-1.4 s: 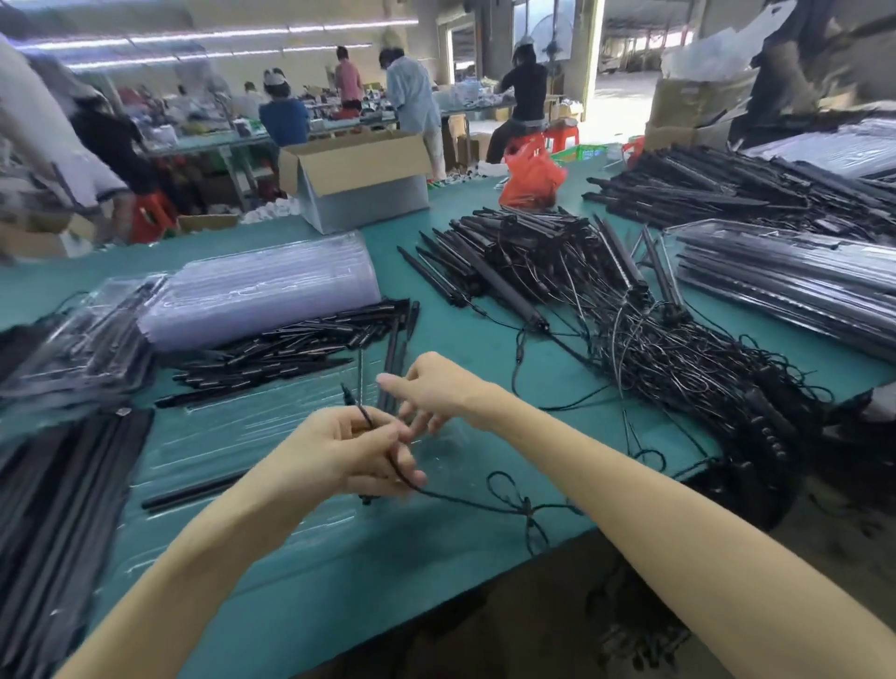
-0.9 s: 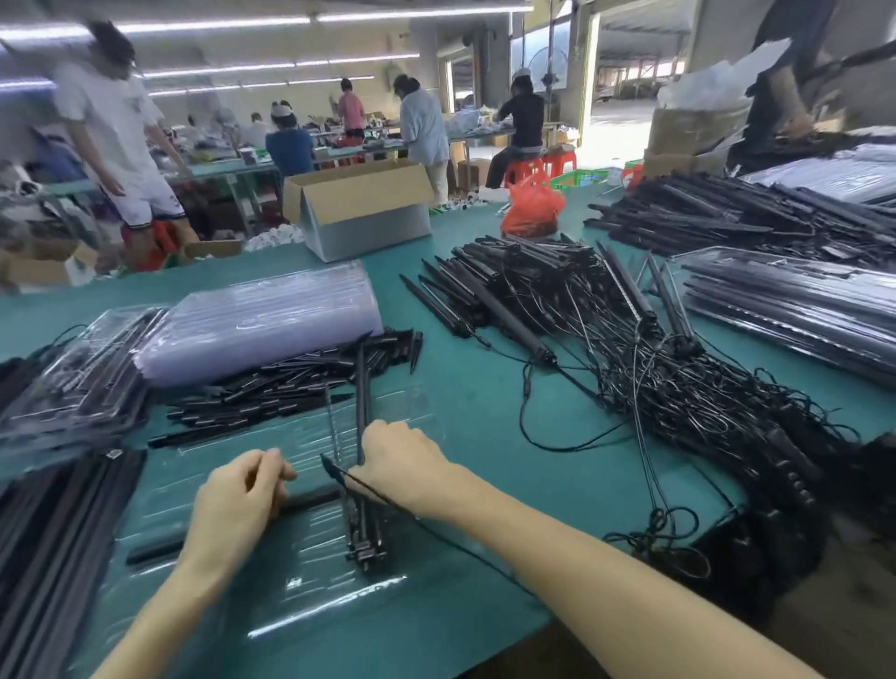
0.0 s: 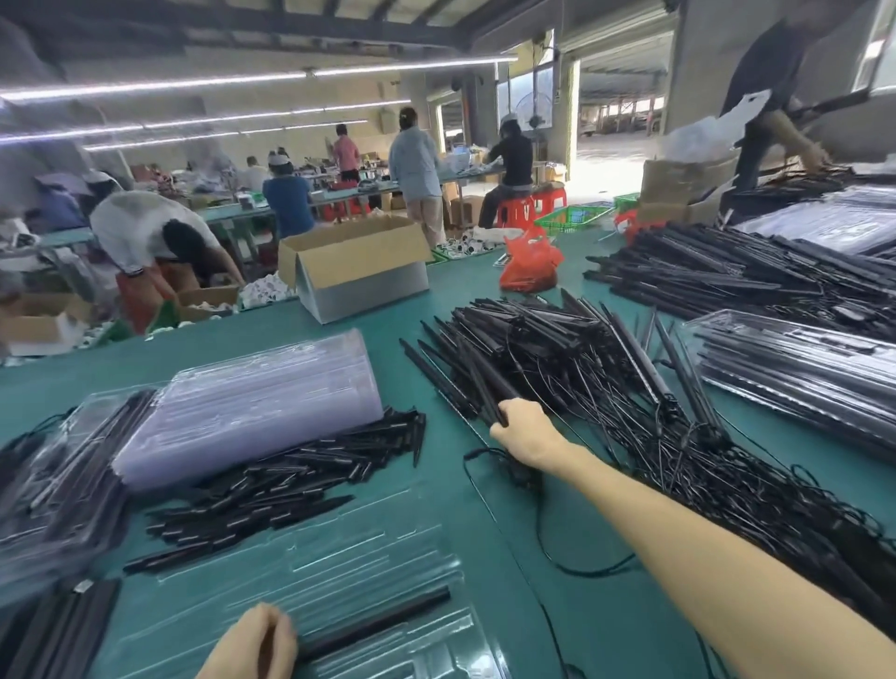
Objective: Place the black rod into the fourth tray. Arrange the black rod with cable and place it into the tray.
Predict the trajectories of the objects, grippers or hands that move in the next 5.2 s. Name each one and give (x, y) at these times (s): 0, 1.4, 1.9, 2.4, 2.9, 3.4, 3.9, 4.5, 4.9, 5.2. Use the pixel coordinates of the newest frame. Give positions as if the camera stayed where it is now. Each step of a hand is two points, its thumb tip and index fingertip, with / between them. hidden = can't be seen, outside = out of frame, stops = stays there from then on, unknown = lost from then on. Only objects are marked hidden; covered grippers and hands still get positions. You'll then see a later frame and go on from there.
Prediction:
black folding rod assembly with cable: hidden hidden (251, 419) (136, 607) (178, 620) (178, 648) outside (103, 612) (222, 625) (252, 616)

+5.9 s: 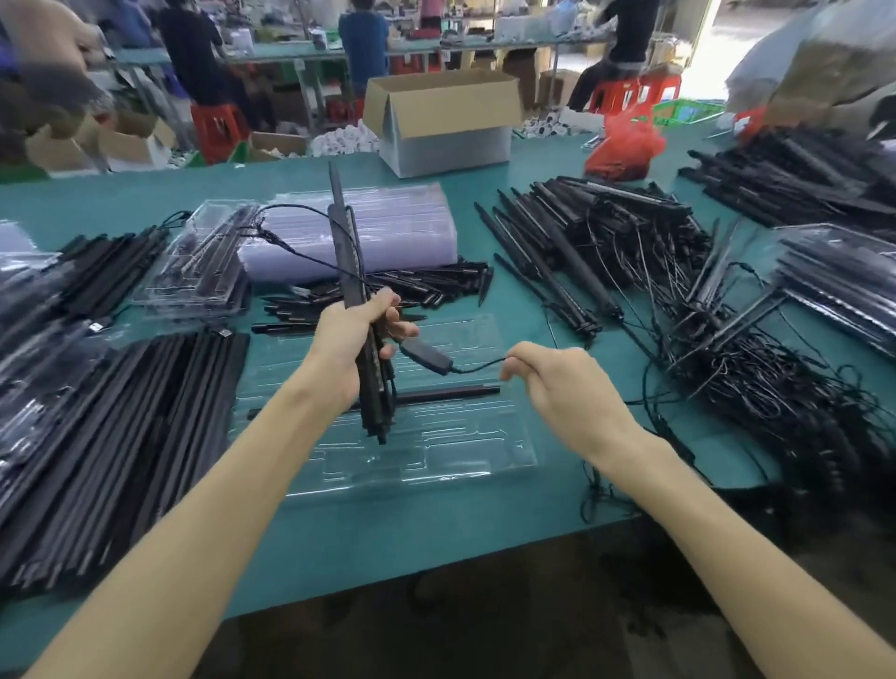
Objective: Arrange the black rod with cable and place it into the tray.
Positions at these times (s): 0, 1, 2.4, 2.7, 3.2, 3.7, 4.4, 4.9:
black folding rod assembly with cable: (358, 315) (327, 324) (322, 340) (361, 338) (387, 343) (335, 335) (373, 350) (362, 353)
left hand: (393, 295)/(398, 303) (362, 307)/(357, 315) (353, 318)/(348, 324) (399, 328)/(391, 332) (424, 329)/(428, 341) (375, 346)/(361, 351) (397, 381)/(369, 375) (383, 372)/(361, 380)
right hand: (518, 361)/(509, 381) (499, 376)/(509, 382) (546, 387)/(556, 391) (466, 272)/(470, 276) (449, 256)/(459, 257) (489, 391)/(485, 388) (469, 355)/(456, 368) (479, 334)/(461, 345)

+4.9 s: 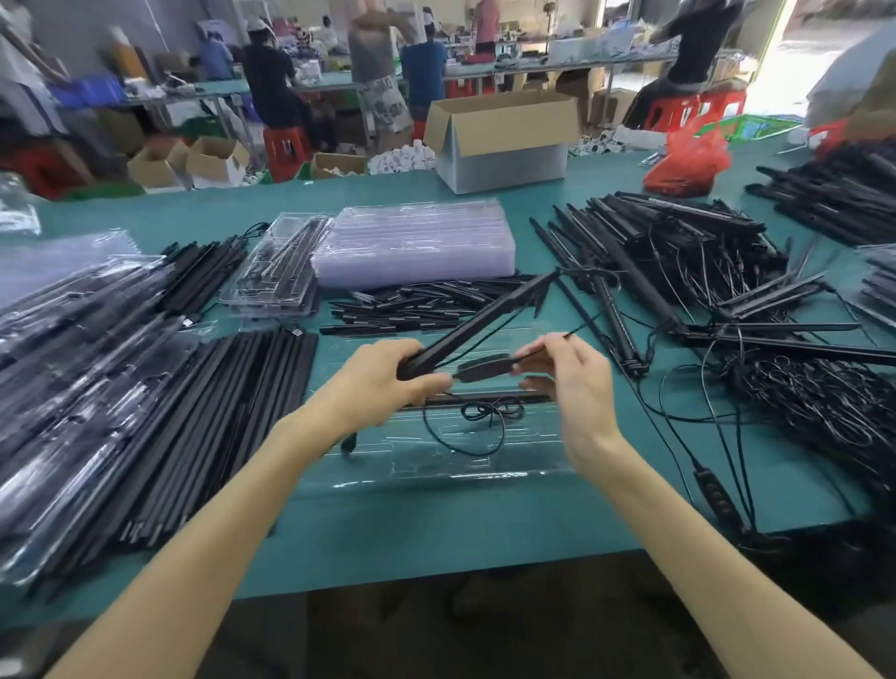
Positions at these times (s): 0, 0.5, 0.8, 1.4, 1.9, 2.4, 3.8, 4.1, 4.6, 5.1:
black folding rod assembly with cable: (431, 356) (356, 338) (346, 325) (377, 339) (334, 346) (368, 366) (443, 419) stops
left hand: (450, 375)/(428, 381) (379, 355)/(374, 372) (383, 309)/(391, 333) (415, 313)/(432, 342) (364, 325)/(354, 331) (402, 350)/(405, 360) (413, 423)/(409, 407) (393, 440)/(401, 412) (402, 427)/(410, 407) (386, 428)/(385, 410)
right hand: (544, 343)/(525, 353) (664, 341)/(653, 335) (535, 360)/(551, 302) (452, 365)/(452, 357) (459, 602)/(444, 596) (488, 471)/(488, 432) (474, 527)/(479, 529) (481, 476)/(485, 481) (498, 418)/(503, 403) (513, 401)/(508, 400)

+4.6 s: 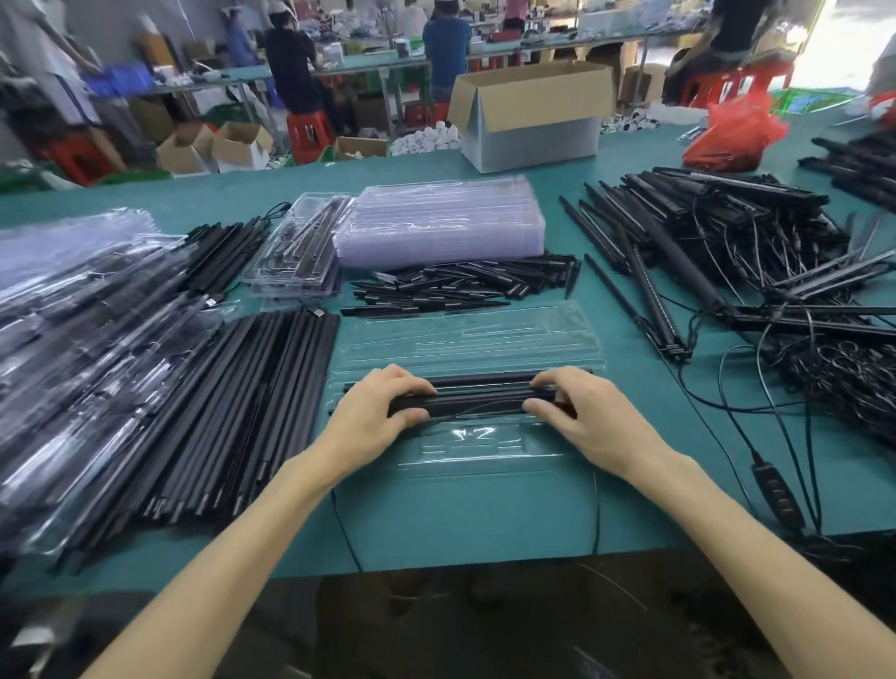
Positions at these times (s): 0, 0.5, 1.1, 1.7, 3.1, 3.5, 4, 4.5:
left hand: (425, 409)/(434, 389) (408, 409)/(408, 391) (403, 445)/(391, 425) (452, 498)/(453, 503) (445, 401)/(449, 383) (448, 384)/(452, 379) (447, 395)/(448, 388) (447, 397)/(442, 387)
right hand: (528, 402)/(533, 387) (545, 384)/(538, 384) (544, 390)/(535, 384) (547, 375)/(546, 391) (585, 358)/(576, 363) (565, 365)/(573, 367) (556, 379)/(568, 374) (558, 380)/(560, 385)

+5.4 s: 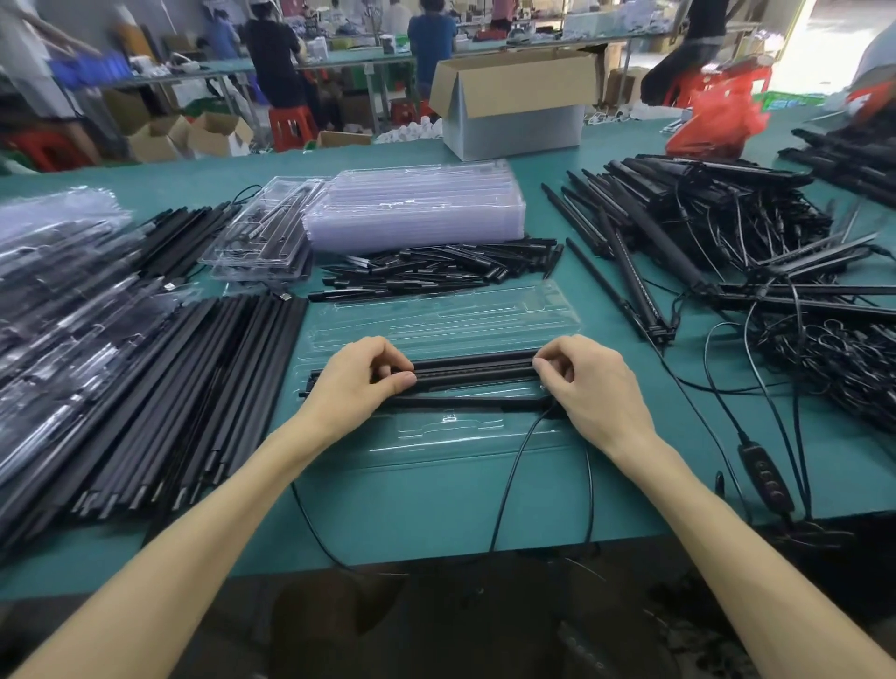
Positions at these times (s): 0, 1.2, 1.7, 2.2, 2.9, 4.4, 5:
left hand: (412, 377)/(407, 371) (520, 390)/(505, 421) (584, 411)/(574, 454) (431, 259)/(441, 280) (418, 259)/(431, 274) (508, 317)/(516, 337) (478, 213)/(503, 235)
right hand: (542, 361)/(540, 368) (591, 314)/(568, 336) (567, 318)/(552, 358) (536, 347)/(560, 380) (487, 407)/(491, 452) (578, 274)/(549, 247) (441, 499)/(425, 499)

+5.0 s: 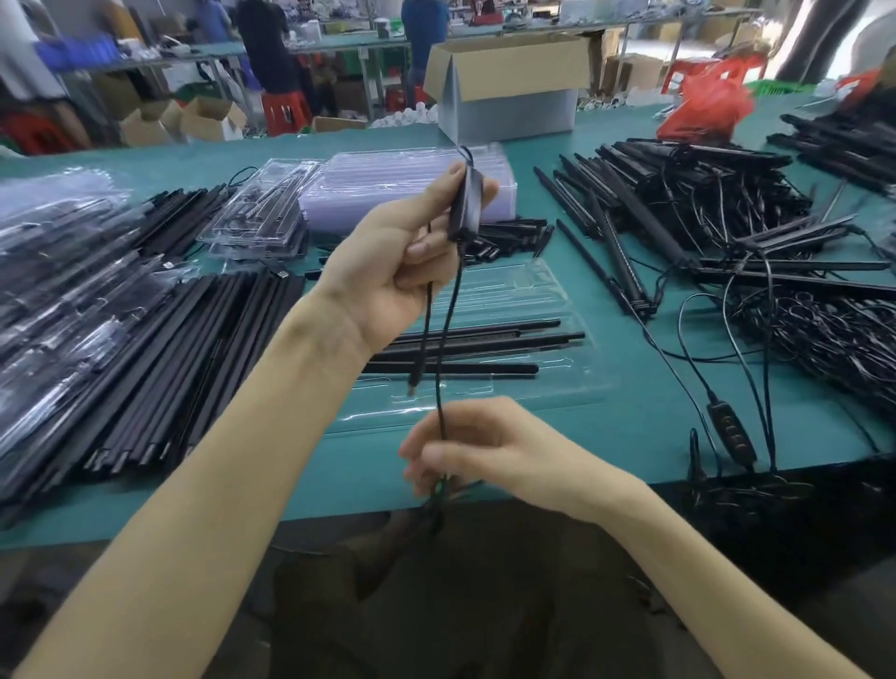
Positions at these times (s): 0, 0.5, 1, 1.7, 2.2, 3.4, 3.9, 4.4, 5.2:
black folding rod assembly with cable: (448, 354) (448, 354) (448, 354) (436, 347) (433, 346) (422, 352) (433, 346) (436, 339) (440, 344)
left hand: (462, 183)/(485, 202) (353, 173)/(364, 173) (409, 256)/(423, 248) (337, 374)/(347, 353) (332, 354)/(333, 342) (339, 356)/(341, 340) (362, 354)/(355, 338) (367, 354)/(355, 339) (370, 359)/(354, 347)
right hand: (429, 449)/(414, 450) (552, 246)/(529, 241) (617, 231)/(593, 231) (615, 309)/(611, 283) (398, 422)/(405, 401) (491, 347)/(496, 358) (489, 346)/(511, 356) (494, 339)/(526, 341) (516, 269)/(520, 267)

